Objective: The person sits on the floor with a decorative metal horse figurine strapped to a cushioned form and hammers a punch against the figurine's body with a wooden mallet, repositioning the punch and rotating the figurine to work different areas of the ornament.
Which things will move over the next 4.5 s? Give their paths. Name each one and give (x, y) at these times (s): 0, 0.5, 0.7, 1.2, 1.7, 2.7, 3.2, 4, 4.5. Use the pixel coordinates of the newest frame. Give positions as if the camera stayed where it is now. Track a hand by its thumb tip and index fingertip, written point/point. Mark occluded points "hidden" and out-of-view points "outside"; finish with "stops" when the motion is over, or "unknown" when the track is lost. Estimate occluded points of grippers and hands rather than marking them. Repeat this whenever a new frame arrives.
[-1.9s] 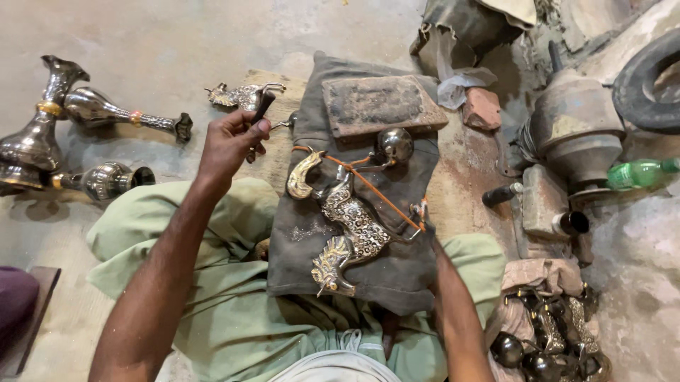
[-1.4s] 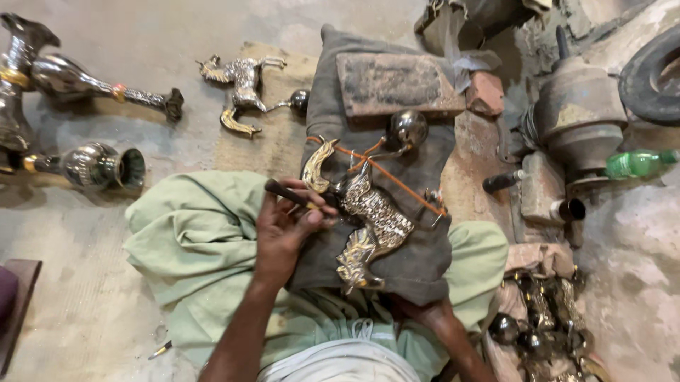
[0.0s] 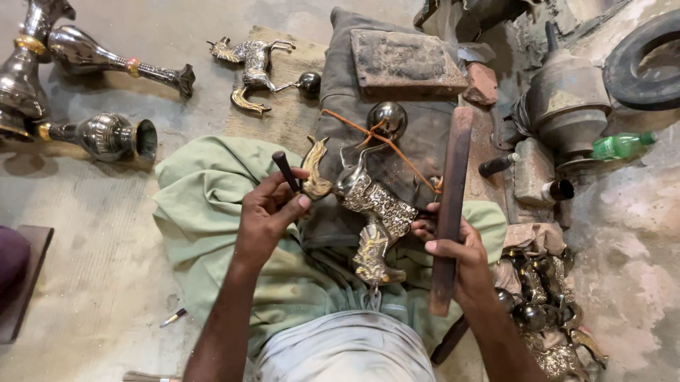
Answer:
engraved metal horse figurine: (375, 202) (370, 188) stops
dark metal punch: (287, 173) (333, 228) (329, 232) (325, 238) (327, 227) hidden hidden hidden (324, 222)
flat wooden mallet stick: (450, 210) (452, 182) (430, 190) (408, 242) (405, 232) (469, 184) (469, 187) (481, 171) (428, 209)
left hand: (305, 199)/(302, 174) (347, 229)/(334, 216) (341, 224)/(328, 218) (349, 227)/(324, 224) (347, 219)/(323, 213) (353, 229)/(332, 218) (353, 226)/(332, 217) (349, 233)/(333, 212) (357, 241)/(329, 214)
right hand: (433, 246)/(429, 207) (442, 241)/(452, 202) (453, 242)/(460, 191) (434, 210)/(421, 197) (435, 203)/(411, 186) (447, 174)/(447, 157) (452, 174)/(449, 158) (453, 170)/(460, 147) (456, 201)/(439, 166)

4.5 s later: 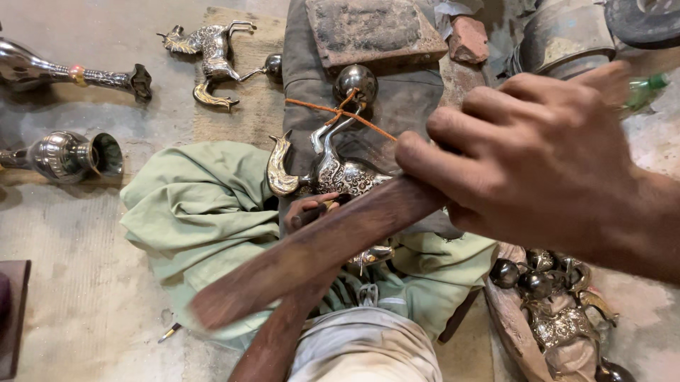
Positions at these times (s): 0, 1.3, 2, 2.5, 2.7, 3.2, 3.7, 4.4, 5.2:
flat wooden mallet stick: (414, 196) (391, 189) (397, 206) (398, 187) (404, 205) (405, 189) (416, 176) (458, 168) (461, 172)
left hand: (351, 228)/(318, 205) (334, 226)/(330, 208) (329, 222)/(320, 206) (332, 224)/(326, 208) (328, 223)/(328, 208) (326, 221)/(326, 204) (328, 212)/(324, 198) (328, 211)/(322, 196) (319, 219)/(305, 203)
right hand: (444, 185)/(422, 148) (464, 169)/(439, 130) (472, 181)/(450, 136) (469, 157)/(461, 136) (474, 172)/(462, 149) (479, 167)/(461, 123) (466, 171)/(466, 146) (481, 167)/(449, 128) (448, 164)/(450, 138)

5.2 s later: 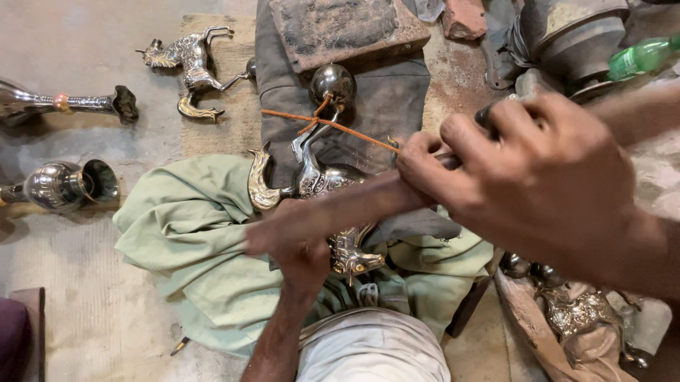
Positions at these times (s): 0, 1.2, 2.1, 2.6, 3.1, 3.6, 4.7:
dark metal punch: hidden hidden (275, 222) (282, 229) (281, 236) (287, 245) (345, 194)
flat wooden mallet stick: (452, 170) (458, 177) (414, 200) (375, 242) (368, 256) (383, 264) (420, 180)
left hand: (318, 221)/(303, 206) (303, 227)/(290, 218) (303, 218)/(278, 212) (301, 220)/(276, 217) (306, 221)/(275, 224) (304, 224)/(280, 236) (351, 220)/(356, 191)
right hand: (438, 163)/(437, 134) (422, 160)/(433, 140) (395, 186)/(416, 167) (380, 188)/(389, 174) (388, 193)/(403, 192) (394, 199)/(400, 197) (441, 221)/(449, 189)

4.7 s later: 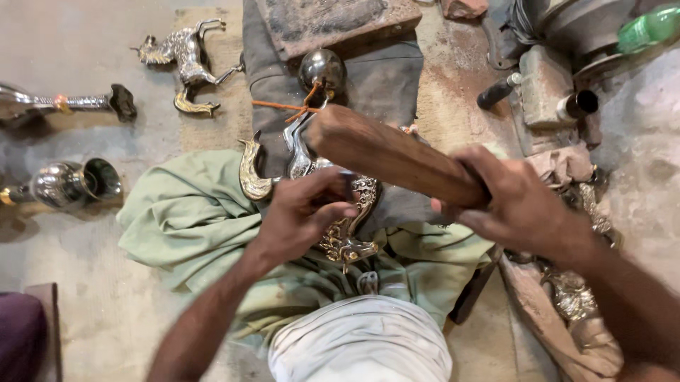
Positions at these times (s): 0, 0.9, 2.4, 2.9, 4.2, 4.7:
dark metal punch: (342, 183) (397, 216) (409, 209) (406, 203) (417, 194) (418, 194)
flat wooden mallet stick: (420, 167) (470, 233) (537, 219) (484, 220) (564, 188) (520, 203)
left hand: (350, 209)/(353, 179) (369, 227)/(402, 207) (379, 219)/(404, 201) (376, 219)/(405, 197) (382, 208)/(419, 187) (384, 206)/(423, 184)
right hand: (442, 207)/(449, 174) (470, 252)/(488, 221) (479, 227)/(493, 223) (480, 235)/(503, 213) (507, 217)/(534, 184) (513, 218)/(540, 189)

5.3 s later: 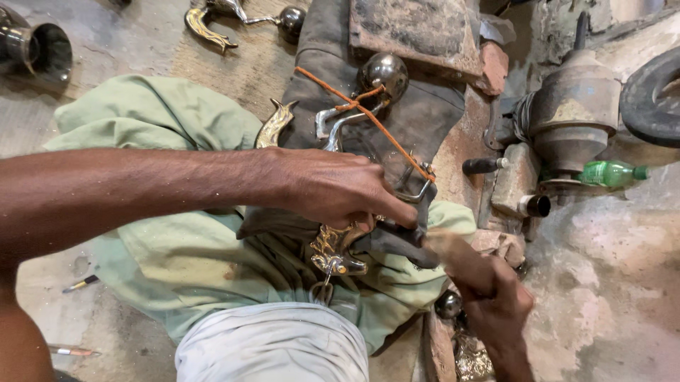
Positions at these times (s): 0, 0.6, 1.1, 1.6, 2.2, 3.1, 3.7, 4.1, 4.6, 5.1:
dark metal punch: (399, 230) (406, 232) (408, 232) (408, 230) (405, 230) (391, 222) (383, 212) (382, 210) stops
flat wooden mallet stick: (465, 265) (551, 293) (482, 269) (536, 287) (475, 273) (402, 253) (421, 262) (413, 262) (445, 259) (418, 260)
left hand: (361, 223)/(405, 222) (367, 220)/(400, 217) (375, 221)/(401, 213) (372, 213)/(404, 212) (373, 214)/(402, 214) (362, 231)/(401, 214) (342, 215)/(387, 203) (343, 216)/(389, 202) (341, 215)/(393, 199) (342, 217)/(390, 194)
right hand: (456, 279)/(488, 268) (476, 270)/(488, 281) (471, 271)/(498, 275) (482, 273)/(499, 274) (459, 275)/(475, 274) (363, 280)/(386, 269) (384, 278)/(396, 272) (389, 279)/(415, 266) (400, 276)/(418, 263) (402, 271)/(423, 243)

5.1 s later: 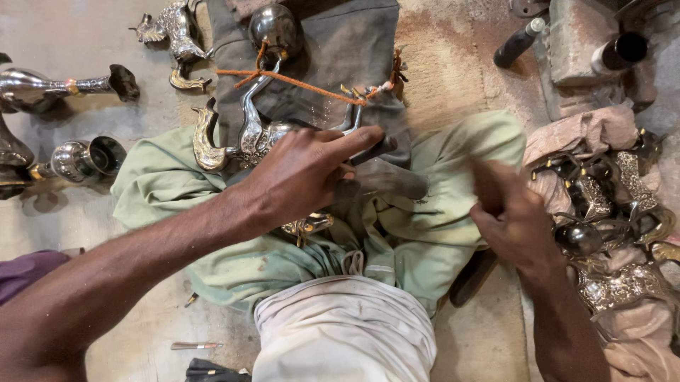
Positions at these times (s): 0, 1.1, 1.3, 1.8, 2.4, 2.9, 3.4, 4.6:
dark metal punch: (375, 151) (365, 152) (364, 152) (360, 156) (359, 156) (359, 162) (355, 162) (327, 170)
flat wooden mallet stick: (489, 186) (488, 150) (536, 93) (510, 103) (494, 116) (529, 112) (516, 107) (441, 149)
left hand: (347, 175)/(379, 130) (338, 177)/(365, 130) (338, 176)/(369, 126) (332, 181)/(361, 131) (326, 184)/(358, 134) (317, 192)/(359, 137) (325, 187)/(352, 143) (307, 192)/(324, 147)
right hand: (474, 205)/(486, 164) (494, 159)/(492, 130) (495, 161)/(509, 130) (502, 141)/(507, 117) (502, 136)/(507, 112) (501, 137)/(516, 118) (504, 139)/(522, 114) (493, 166)/(479, 136)

